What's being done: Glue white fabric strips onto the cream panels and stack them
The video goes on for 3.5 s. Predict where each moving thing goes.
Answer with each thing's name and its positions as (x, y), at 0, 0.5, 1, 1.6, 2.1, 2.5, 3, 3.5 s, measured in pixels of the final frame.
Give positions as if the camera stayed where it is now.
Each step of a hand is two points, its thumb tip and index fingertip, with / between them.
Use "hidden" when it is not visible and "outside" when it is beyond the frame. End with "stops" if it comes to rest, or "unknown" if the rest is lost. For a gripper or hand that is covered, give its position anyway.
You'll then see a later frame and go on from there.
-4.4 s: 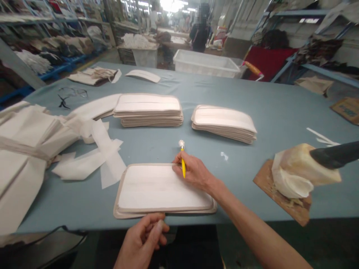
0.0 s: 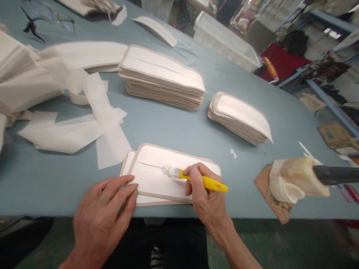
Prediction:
yellow-handled glue brush: (195, 179) (243, 189) (273, 202) (160, 173) (214, 189) (232, 198) (206, 187) (166, 169)
right hand: (191, 167)/(183, 179) (241, 178)/(230, 188) (262, 185)/(250, 194) (155, 160)/(148, 175) (200, 175)/(193, 188) (221, 186)/(215, 197) (202, 172)/(190, 188) (162, 153)/(157, 170)

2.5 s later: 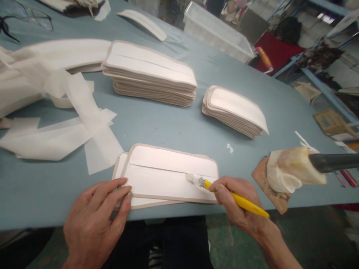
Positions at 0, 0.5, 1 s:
yellow-handled glue brush: (225, 194) (198, 186) (156, 170)
right hand: (214, 183)/(209, 194) (193, 170)/(183, 187) (151, 154)/(148, 172)

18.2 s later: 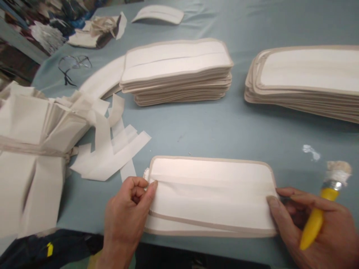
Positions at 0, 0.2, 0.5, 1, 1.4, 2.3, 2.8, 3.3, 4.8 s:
yellow-handled glue brush: hidden (323, 204) (325, 207) (322, 207) (322, 206) (322, 203) (321, 201) (317, 197) (318, 197)
white fabric strip: (210, 192) (211, 192) (215, 189) (211, 185) (215, 187) (240, 193) (237, 194) (226, 192) (215, 193)
slit cream panel with beige border: (210, 194) (211, 193) (214, 191) (209, 189) (205, 188) stops
left hand: (153, 183)/(144, 190) (152, 184)/(148, 184) (155, 189)/(161, 178) (175, 193)/(180, 180) (215, 192)/(219, 180) (278, 195)/(273, 183) (284, 194)/(277, 184) (280, 192)/(272, 181) (267, 195)/(270, 187)

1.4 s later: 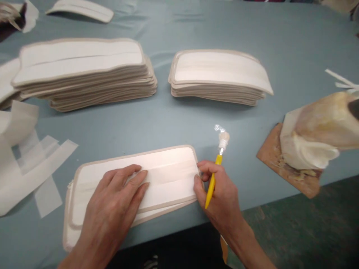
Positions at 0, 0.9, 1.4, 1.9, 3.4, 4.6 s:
yellow-handled glue brush: (216, 170) (217, 168) (217, 167) (216, 164) (216, 164) (213, 158)
white fabric strip: (140, 181) (151, 179) (149, 181) (144, 182) (137, 187) (140, 183)
left hand: (144, 185)/(148, 173) (191, 172)/(192, 163) (196, 169)/(196, 162) (194, 168)/(194, 161) (184, 174)/(189, 167) (64, 209)/(72, 200)
right hand: (201, 176)/(200, 169) (207, 176)/(203, 167) (206, 175)/(202, 164) (206, 171)/(200, 164) (205, 169)/(200, 164) (192, 163)/(204, 159)

